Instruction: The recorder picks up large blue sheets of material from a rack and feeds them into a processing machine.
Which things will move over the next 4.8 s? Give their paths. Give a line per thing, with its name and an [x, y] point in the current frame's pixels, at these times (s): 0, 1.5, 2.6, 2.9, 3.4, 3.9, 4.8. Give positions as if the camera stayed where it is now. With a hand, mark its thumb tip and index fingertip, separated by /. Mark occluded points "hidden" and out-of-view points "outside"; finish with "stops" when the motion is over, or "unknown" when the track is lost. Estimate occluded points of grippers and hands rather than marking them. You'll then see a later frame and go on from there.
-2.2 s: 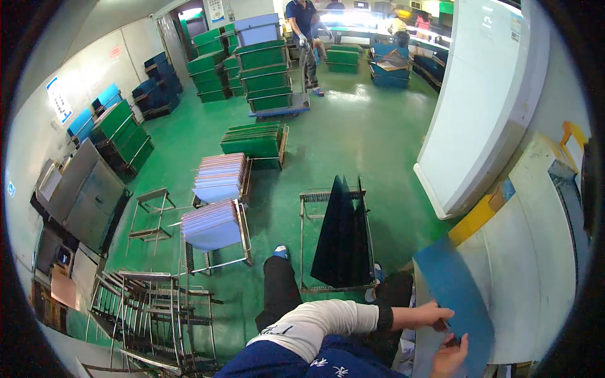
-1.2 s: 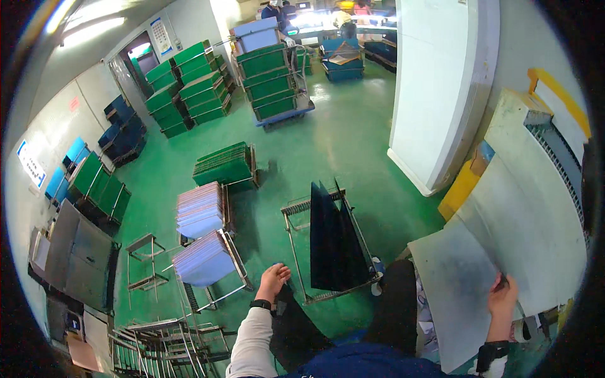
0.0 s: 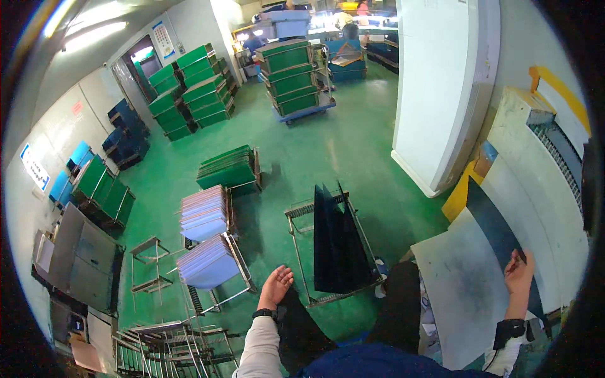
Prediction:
large blue sheet: [501, 236] [494, 244] [492, 237] [489, 221] [575, 185] [582, 214] [582, 206]
right hand: [528, 248]/[517, 251] [507, 266]/[501, 266] [516, 270]/[512, 270] [512, 269]/[510, 270] [563, 236]/[557, 235] [567, 227]/[565, 227] [572, 221]/[569, 222]

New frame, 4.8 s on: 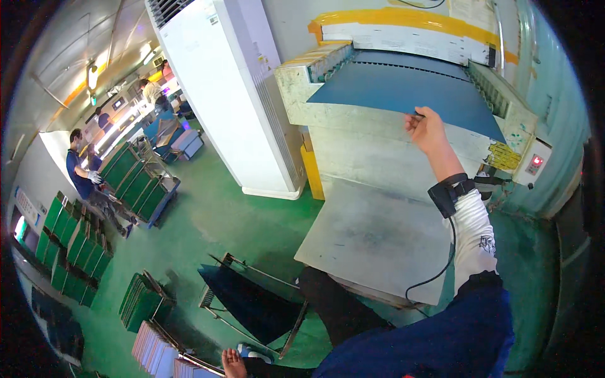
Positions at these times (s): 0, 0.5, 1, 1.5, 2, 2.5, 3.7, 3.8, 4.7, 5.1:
large blue sheet: [406, 92] [404, 88] [402, 86] [404, 84] [405, 83] [405, 81] [389, 87] [389, 87] hidden hidden
right hand: [417, 107]/[415, 111] [417, 104]/[415, 108] [416, 102]/[415, 106] [415, 100]/[413, 103] [416, 99]/[414, 102] [416, 98]/[414, 101] [293, 256]/[293, 262] [288, 258]/[289, 265] [262, 279]/[271, 275] [264, 279]/[274, 284]

